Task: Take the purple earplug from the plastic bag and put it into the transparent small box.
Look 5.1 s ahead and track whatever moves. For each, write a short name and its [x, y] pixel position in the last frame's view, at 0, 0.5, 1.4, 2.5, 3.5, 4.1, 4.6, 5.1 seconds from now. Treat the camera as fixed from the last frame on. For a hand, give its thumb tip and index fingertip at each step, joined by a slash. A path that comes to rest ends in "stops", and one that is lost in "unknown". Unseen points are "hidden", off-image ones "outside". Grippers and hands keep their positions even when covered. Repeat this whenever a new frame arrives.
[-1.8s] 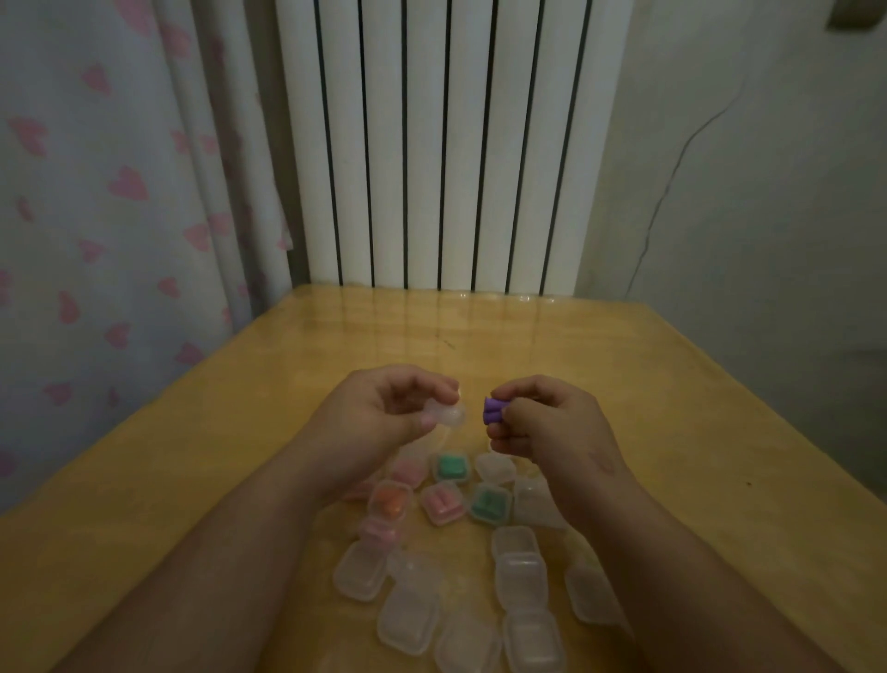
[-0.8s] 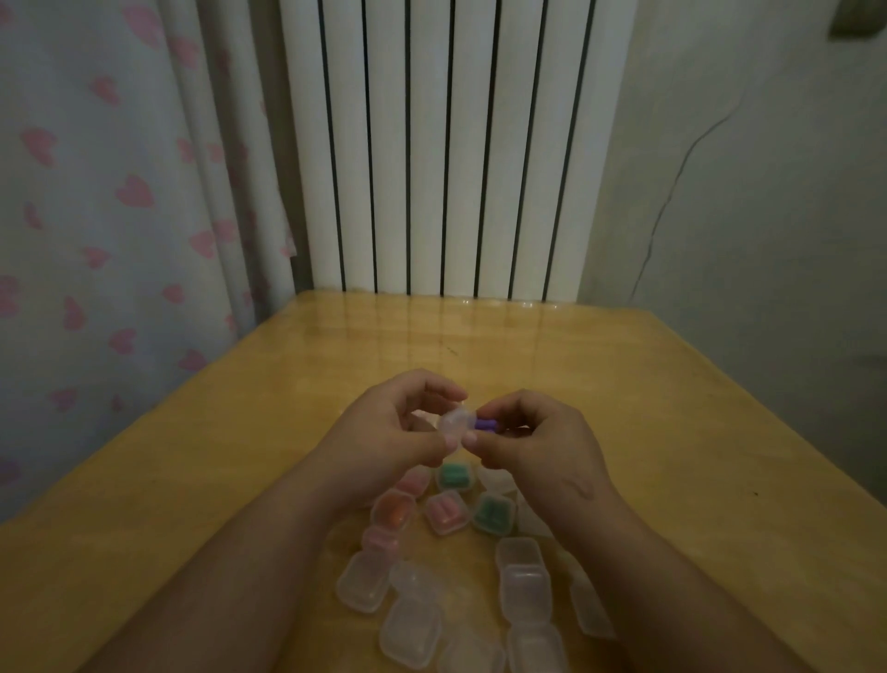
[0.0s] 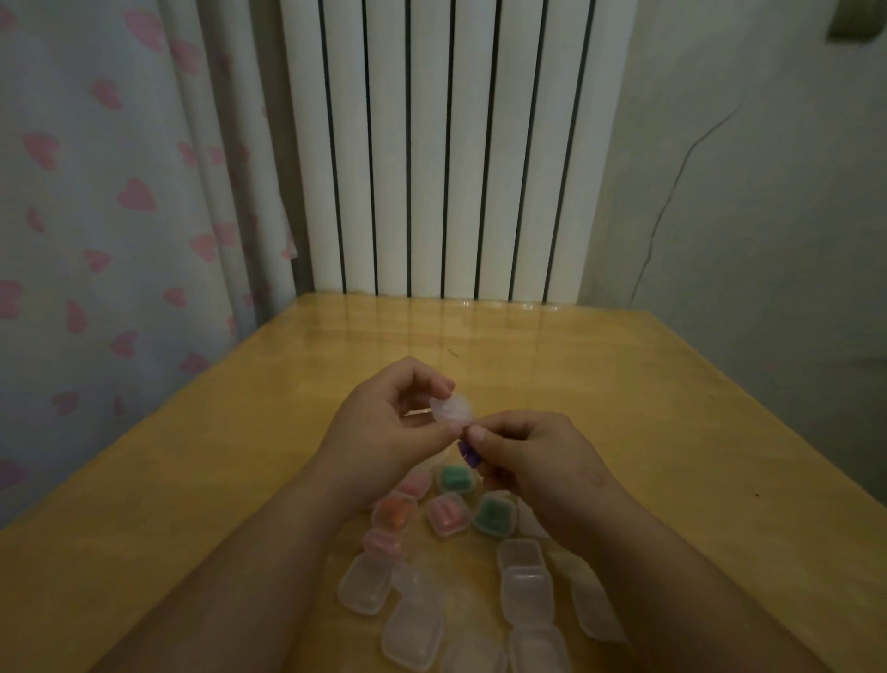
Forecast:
purple earplugs: [470, 452] [477, 448] [494, 455] [504, 421] [469, 416] [462, 423] [469, 425] [480, 417]
small transparent box: [450, 412] [453, 416] [475, 411] [459, 425] [451, 424] [450, 424] [456, 423] [475, 412]
left hand: [462, 426]/[448, 400] [461, 428]/[451, 411] [484, 404]/[485, 380] [464, 437]/[473, 408] [451, 433]/[461, 405] [450, 434]/[459, 407] [453, 433]/[461, 408] [453, 407]/[468, 393]
right hand: [466, 434]/[452, 438] [466, 424]/[460, 437] [477, 448]/[480, 447] [486, 414]/[489, 406] [473, 409]/[472, 403] [466, 411]/[464, 409] [475, 412]/[483, 394] [483, 405]/[487, 395]

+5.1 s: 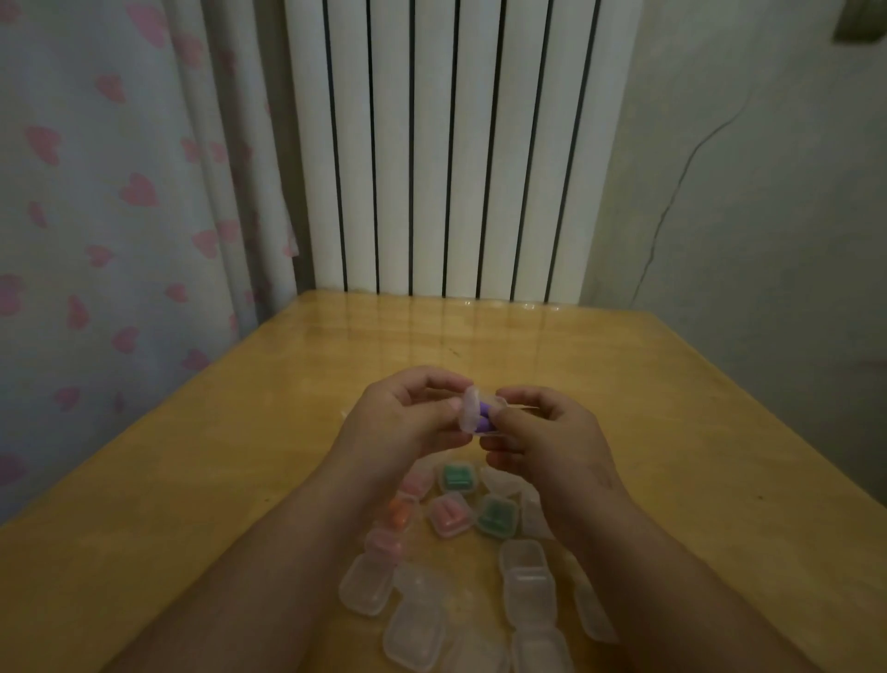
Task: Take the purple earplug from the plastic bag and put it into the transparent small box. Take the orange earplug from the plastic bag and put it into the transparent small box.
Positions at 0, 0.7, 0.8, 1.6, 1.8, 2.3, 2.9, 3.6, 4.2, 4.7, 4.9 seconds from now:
purple earplugs: [482, 416] [479, 422] [477, 436] [467, 495] stops
small transparent box: [478, 412] [480, 419] [477, 431] [466, 493] stops
clear plastic bag of earplugs: [424, 424] [424, 424] [424, 424] [424, 424] [407, 423] [392, 422] stops
left hand: [456, 406]/[472, 393] [437, 384]/[453, 378] [423, 377]/[436, 370] [367, 404]/[392, 377] [374, 400]/[391, 381] [385, 417]/[395, 388] [375, 420]/[393, 396] [375, 424]/[393, 394] [371, 422]/[391, 394] [386, 423]/[396, 402] [380, 424]/[394, 398]
right hand: [486, 404]/[490, 395] [482, 407]/[484, 405] [475, 417]/[478, 415] [479, 427]/[459, 422] [464, 426]/[440, 421] [406, 437]/[406, 431] [402, 420]/[400, 421] [403, 419]/[394, 420] [415, 424]/[408, 421] [404, 430]/[408, 418] [416, 408]/[407, 403]

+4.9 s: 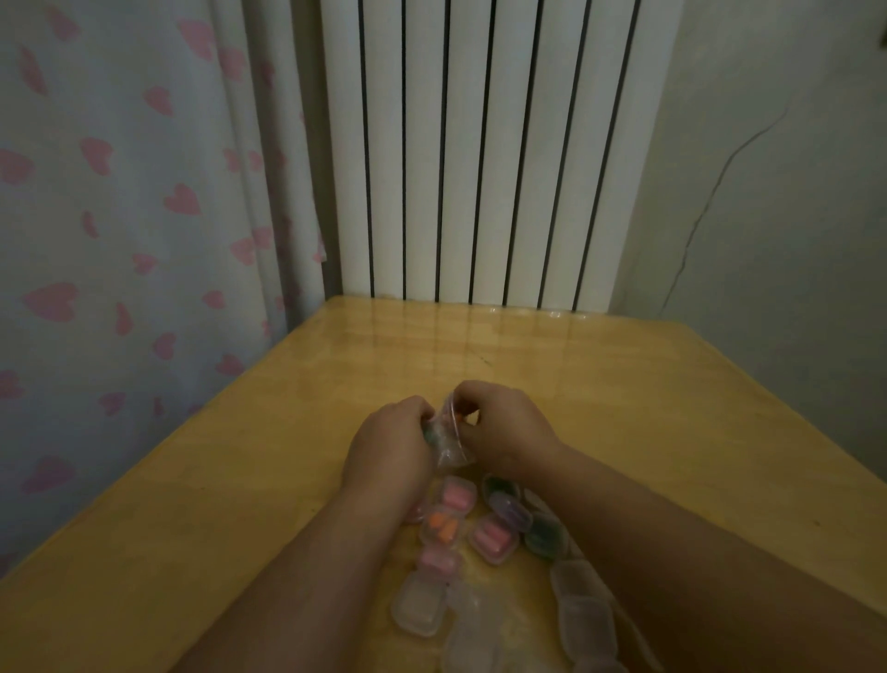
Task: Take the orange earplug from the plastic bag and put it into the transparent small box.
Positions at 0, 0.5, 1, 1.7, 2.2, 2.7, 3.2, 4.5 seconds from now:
orange earplugs: hidden [475, 411] [525, 419] [517, 432] [521, 439] [532, 438] [539, 435] [529, 454]
small transparent box: [467, 599] [467, 599] [467, 599] [467, 599] [467, 599] [467, 599] [496, 580] [514, 424]
clear plastic bag of earplugs: [442, 437] [443, 438] [485, 454] [485, 454] [485, 454] [485, 454] [485, 454] hidden
left hand: [420, 436]/[433, 409] [415, 437]/[431, 407] [472, 392]/[478, 388] [498, 426]/[509, 410] [512, 429]/[511, 425] [514, 541]/[505, 517] [519, 563]/[520, 555] [508, 450]/[516, 403]
right hand: [456, 419]/[447, 415] [474, 407]/[470, 396] [527, 415]/[532, 404] [525, 437]/[533, 433] [515, 454]/[525, 425] [528, 443]/[536, 434] [536, 437]/[543, 429] [533, 430]/[516, 429]

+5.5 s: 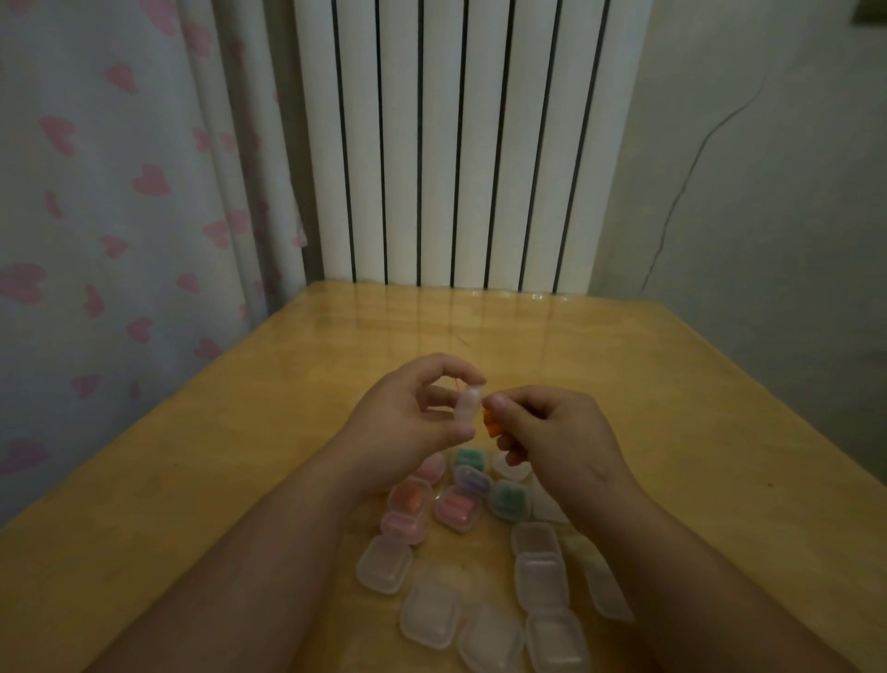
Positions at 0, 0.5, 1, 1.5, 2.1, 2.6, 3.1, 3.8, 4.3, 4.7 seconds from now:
orange earplugs: [492, 423] [486, 434] [482, 434] [484, 433] [487, 431] [486, 436] [496, 441] [490, 441] [492, 437] [508, 447]
left hand: [472, 429]/[486, 386] [479, 405]/[490, 390] [477, 411]/[476, 362] [478, 427]/[487, 353] [474, 417]/[484, 389] [488, 412]/[479, 385] [492, 423]/[492, 380] [492, 418]/[482, 386] [494, 417]/[479, 393] [489, 394]/[482, 384]
right hand: [492, 395]/[481, 408] [482, 412]/[471, 419] [481, 408]/[469, 420] [485, 412]/[470, 407] [486, 412]/[472, 421] [483, 415]/[470, 425] [492, 433]/[482, 437] [488, 419]/[473, 438] [486, 422]/[474, 431] [490, 427]/[490, 440]

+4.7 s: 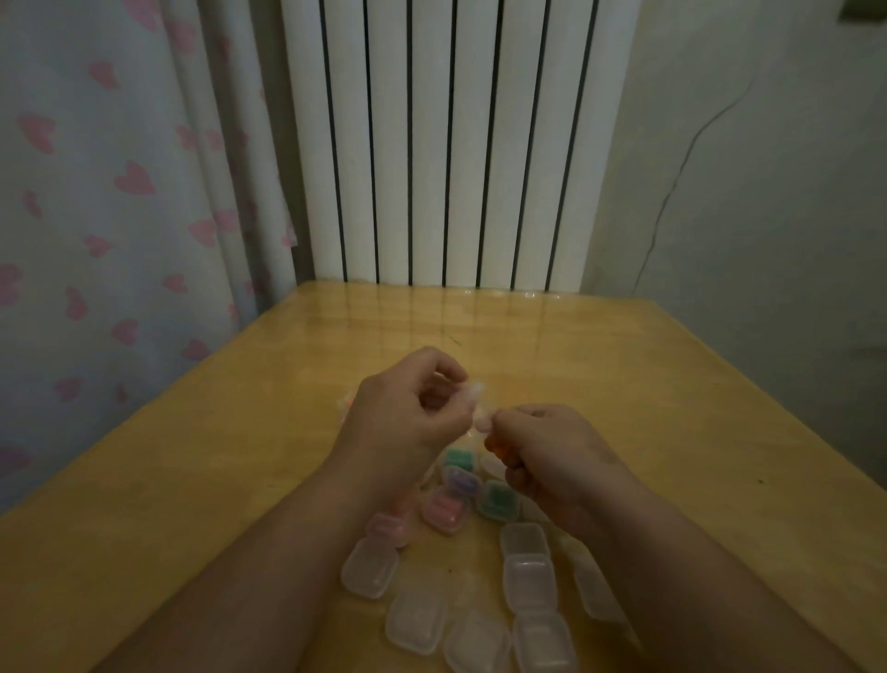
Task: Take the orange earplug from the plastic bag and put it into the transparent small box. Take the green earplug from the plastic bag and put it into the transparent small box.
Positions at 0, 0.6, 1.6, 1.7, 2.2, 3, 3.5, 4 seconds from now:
orange earplugs: [498, 447] [494, 426] [472, 401] [473, 401] [480, 401] [465, 415] [431, 479] [431, 479]
small transparent box: [473, 405] [451, 401] [450, 396] [452, 396] [470, 394] [469, 412] [431, 478] [431, 478]
clear plastic bag of earplugs: hidden hidden hidden hidden hidden [414, 411] [414, 411] [396, 406]
left hand: [476, 392]/[469, 383] [474, 424]/[472, 380] [479, 425]/[466, 373] [479, 427]/[469, 375] [450, 378]/[462, 373] [406, 371]/[427, 357] [365, 376]/[397, 357] [364, 398]/[386, 360]
right hand: [478, 426]/[478, 440] [488, 407]/[486, 400] [480, 385]/[481, 380] [481, 383]/[493, 375] [487, 391]/[495, 384] [466, 396]/[468, 397] [462, 411]/[450, 407] [439, 409]/[419, 413]

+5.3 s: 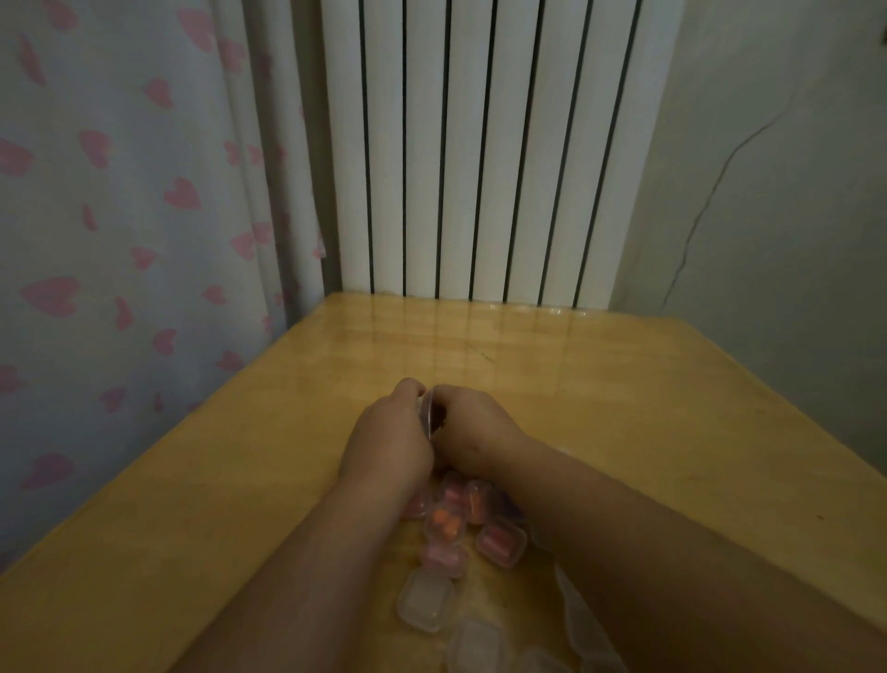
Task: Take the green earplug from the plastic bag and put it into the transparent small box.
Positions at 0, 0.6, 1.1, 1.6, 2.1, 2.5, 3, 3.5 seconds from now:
green earplugs: hidden hidden [482, 419] [471, 417] [467, 417] [485, 408] [536, 440] [539, 438]
clear plastic bag of earplugs: [427, 415] [427, 418] [451, 432] [451, 430] [443, 435] [452, 433] [398, 426] [398, 426]
left hand: [422, 416]/[424, 385] [426, 423]/[422, 383] [420, 424]/[432, 393] [414, 429]/[431, 393] [413, 425]/[428, 387] [417, 425]/[431, 398] [529, 426]/[530, 417] [526, 426]/[526, 426]
right hand: [431, 444]/[423, 429] [431, 450]/[425, 436] [483, 426]/[473, 404] [467, 422]/[470, 410] [464, 428]/[461, 418] [480, 411]/[480, 394] [548, 440]/[537, 422] [545, 435]/[536, 419]

